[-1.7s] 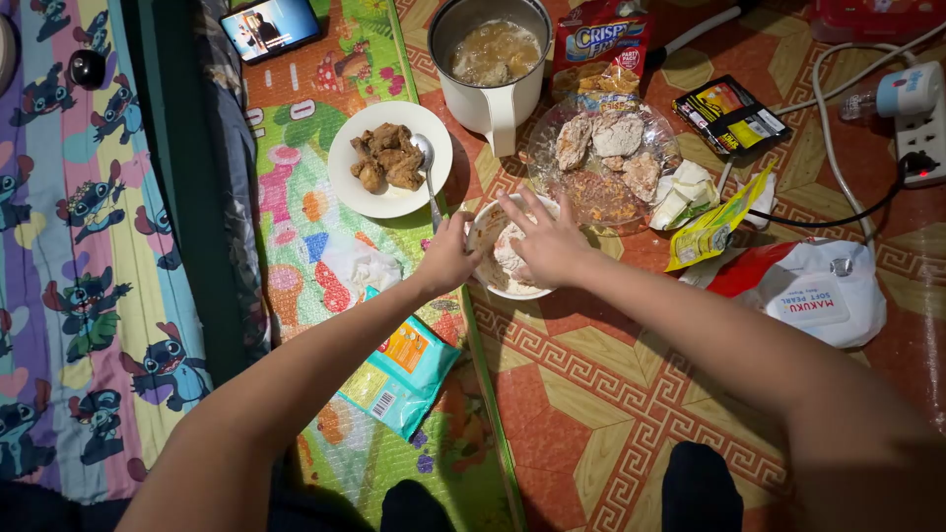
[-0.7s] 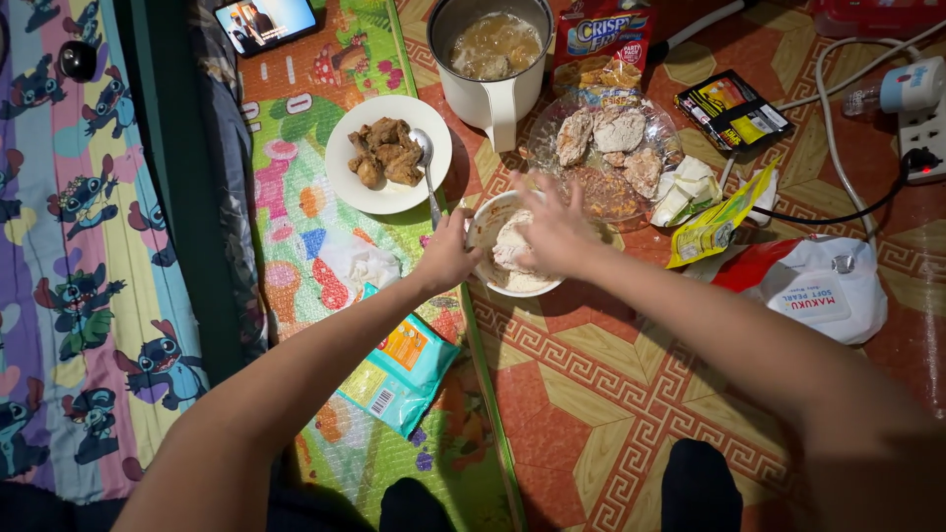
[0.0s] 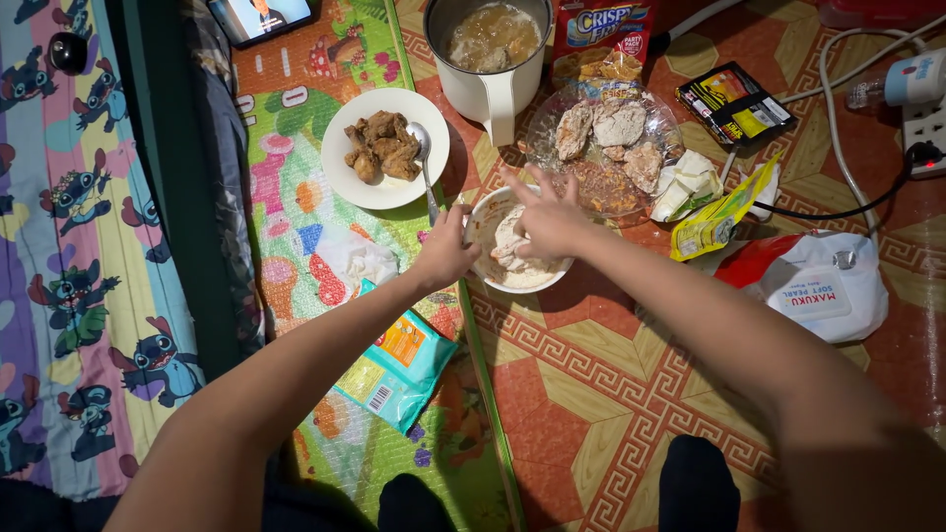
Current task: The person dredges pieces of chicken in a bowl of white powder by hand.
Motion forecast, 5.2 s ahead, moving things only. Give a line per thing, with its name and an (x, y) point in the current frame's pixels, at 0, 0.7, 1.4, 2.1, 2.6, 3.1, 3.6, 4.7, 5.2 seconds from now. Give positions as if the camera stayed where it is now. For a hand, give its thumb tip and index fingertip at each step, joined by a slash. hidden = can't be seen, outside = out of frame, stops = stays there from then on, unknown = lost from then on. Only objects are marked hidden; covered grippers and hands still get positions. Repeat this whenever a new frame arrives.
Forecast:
right hand: (530, 256)/(535, 250) (521, 273)/(526, 251) (537, 266)/(547, 249) (543, 273)/(552, 256) (540, 239)/(549, 238) (528, 267)/(518, 242) (524, 270)/(533, 240) (523, 242)/(532, 246) (533, 250)/(544, 247)

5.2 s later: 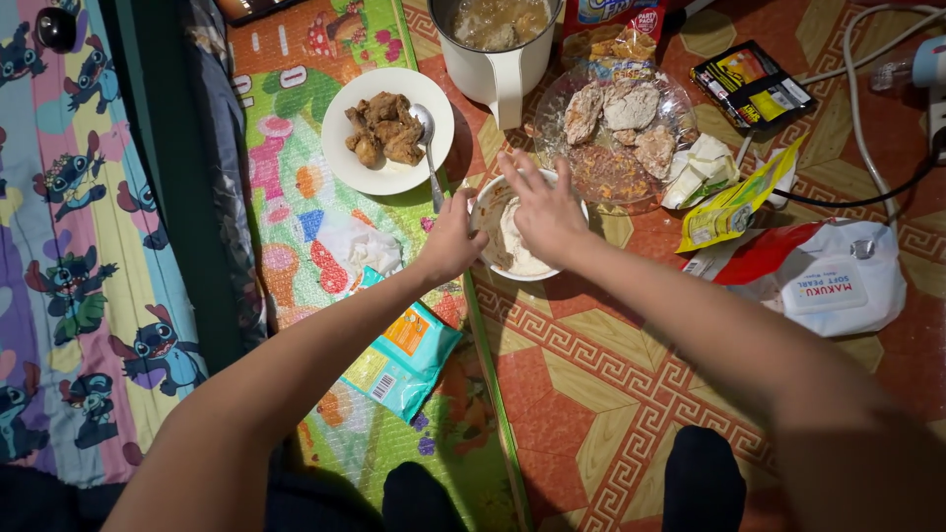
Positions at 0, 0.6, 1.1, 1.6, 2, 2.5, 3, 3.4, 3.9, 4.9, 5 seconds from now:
right hand: (534, 238)/(545, 235) (524, 248)/(513, 214) (525, 248)/(534, 233) (538, 229)/(545, 220) (543, 207)/(543, 207) (520, 256)/(538, 237) (530, 239)/(541, 243) (521, 248)/(541, 236) (532, 233)/(542, 229) (509, 238)/(533, 229) (530, 215)/(536, 214)

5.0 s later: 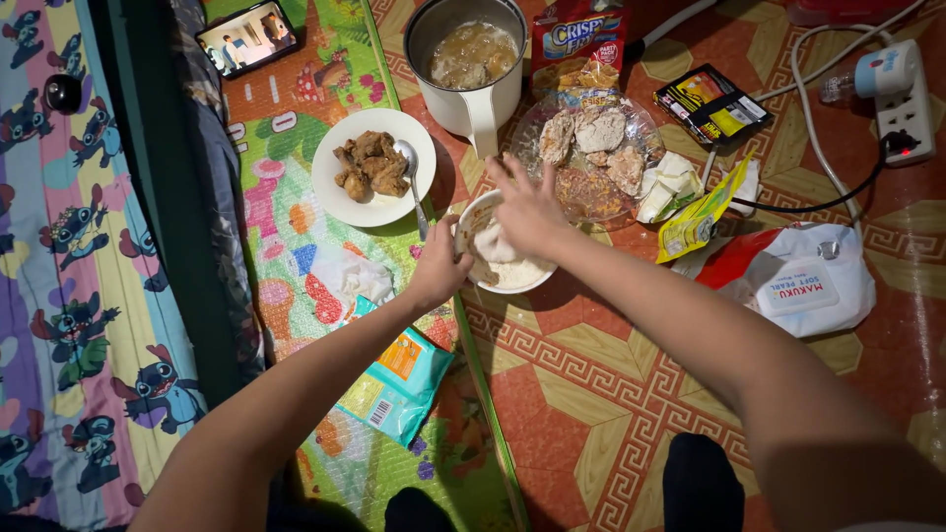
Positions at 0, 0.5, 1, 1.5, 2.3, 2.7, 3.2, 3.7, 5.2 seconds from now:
right hand: (514, 237)/(520, 235) (507, 253)/(494, 217) (524, 248)/(525, 236) (533, 243)/(546, 237) (539, 233)/(541, 236) (508, 265)/(524, 248) (504, 266)/(516, 244) (512, 263)/(518, 235) (516, 269)/(531, 256)

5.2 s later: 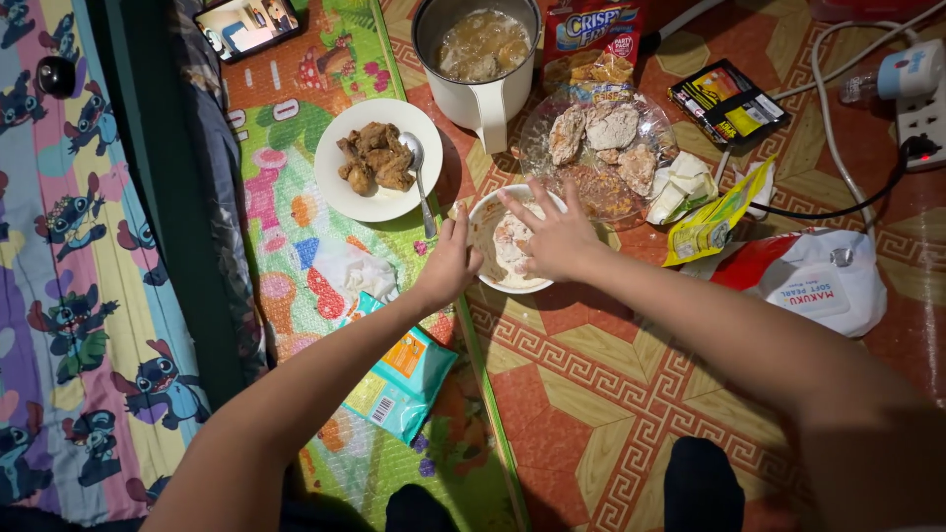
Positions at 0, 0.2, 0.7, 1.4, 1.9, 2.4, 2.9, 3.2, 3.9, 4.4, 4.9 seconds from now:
right hand: (525, 273)/(540, 259) (522, 256)/(522, 232) (517, 272)/(531, 240) (530, 253)/(520, 230) (516, 277)/(507, 248) (536, 278)/(542, 246) (504, 272)/(518, 255) (522, 268)/(532, 256) (532, 269)/(533, 241) (525, 256)/(537, 260) (550, 250)/(549, 248)

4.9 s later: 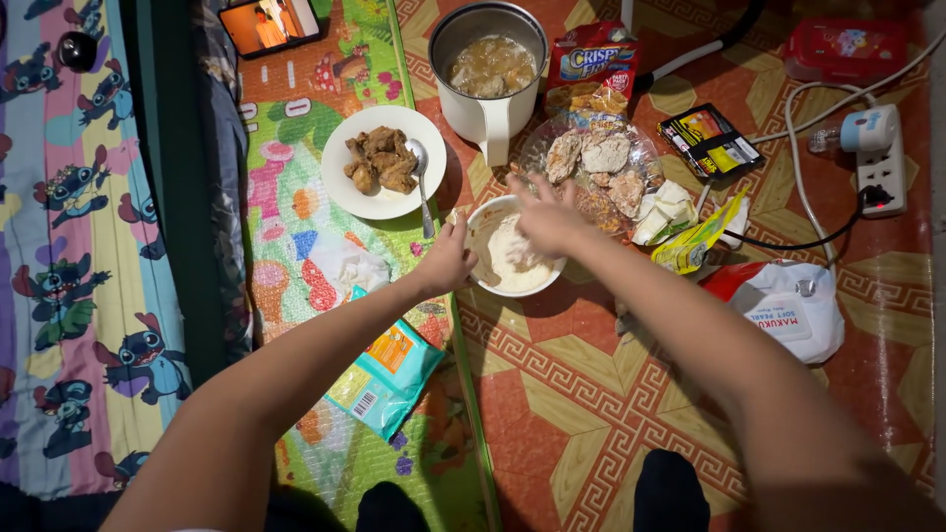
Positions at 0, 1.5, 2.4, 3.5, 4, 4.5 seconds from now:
flour-coated chicken piece: (517, 245) (513, 248) (502, 250) (503, 250) (507, 248) (492, 229)
left hand: (473, 255)/(459, 211) (476, 257)/(461, 213) (476, 254)/(462, 212) (474, 253)/(459, 211) (470, 252)/(456, 214) (454, 236)/(436, 198)
right hand: (540, 254)/(539, 251) (517, 275)/(517, 249) (516, 277)/(535, 263) (523, 281)/(540, 259) (506, 266)/(512, 249) (509, 242)/(504, 233)

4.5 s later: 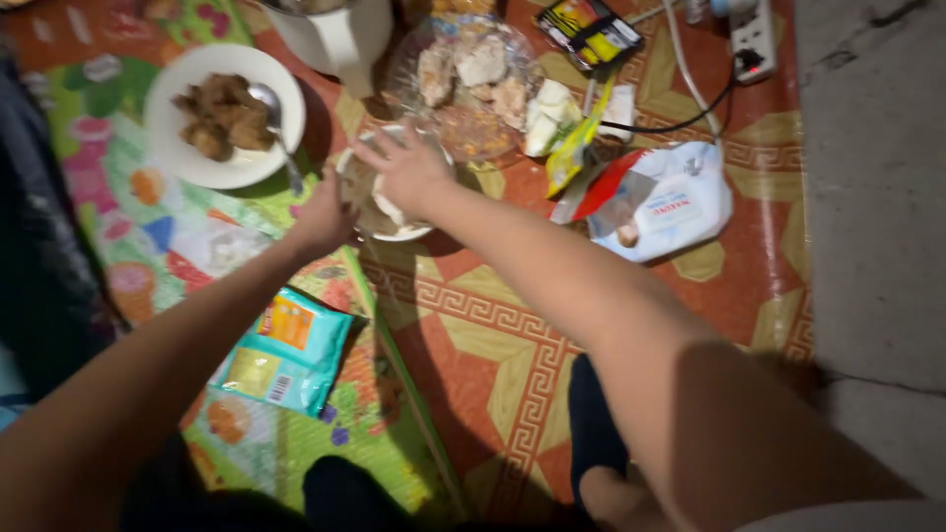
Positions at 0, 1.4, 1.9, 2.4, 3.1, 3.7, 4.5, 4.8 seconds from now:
flour-coated chicken piece: (390, 197) (411, 206) (409, 205) (406, 208) (404, 207) (403, 208) stops
left hand: (355, 210)/(331, 172) (372, 213)/(361, 173) stops
right hand: (409, 207)/(405, 199) (436, 203)/(450, 208) (433, 201)/(442, 204) (424, 210)/(427, 202) (417, 201)/(421, 196) (438, 234)/(447, 208) (413, 233)/(428, 225) (414, 215)/(424, 211)

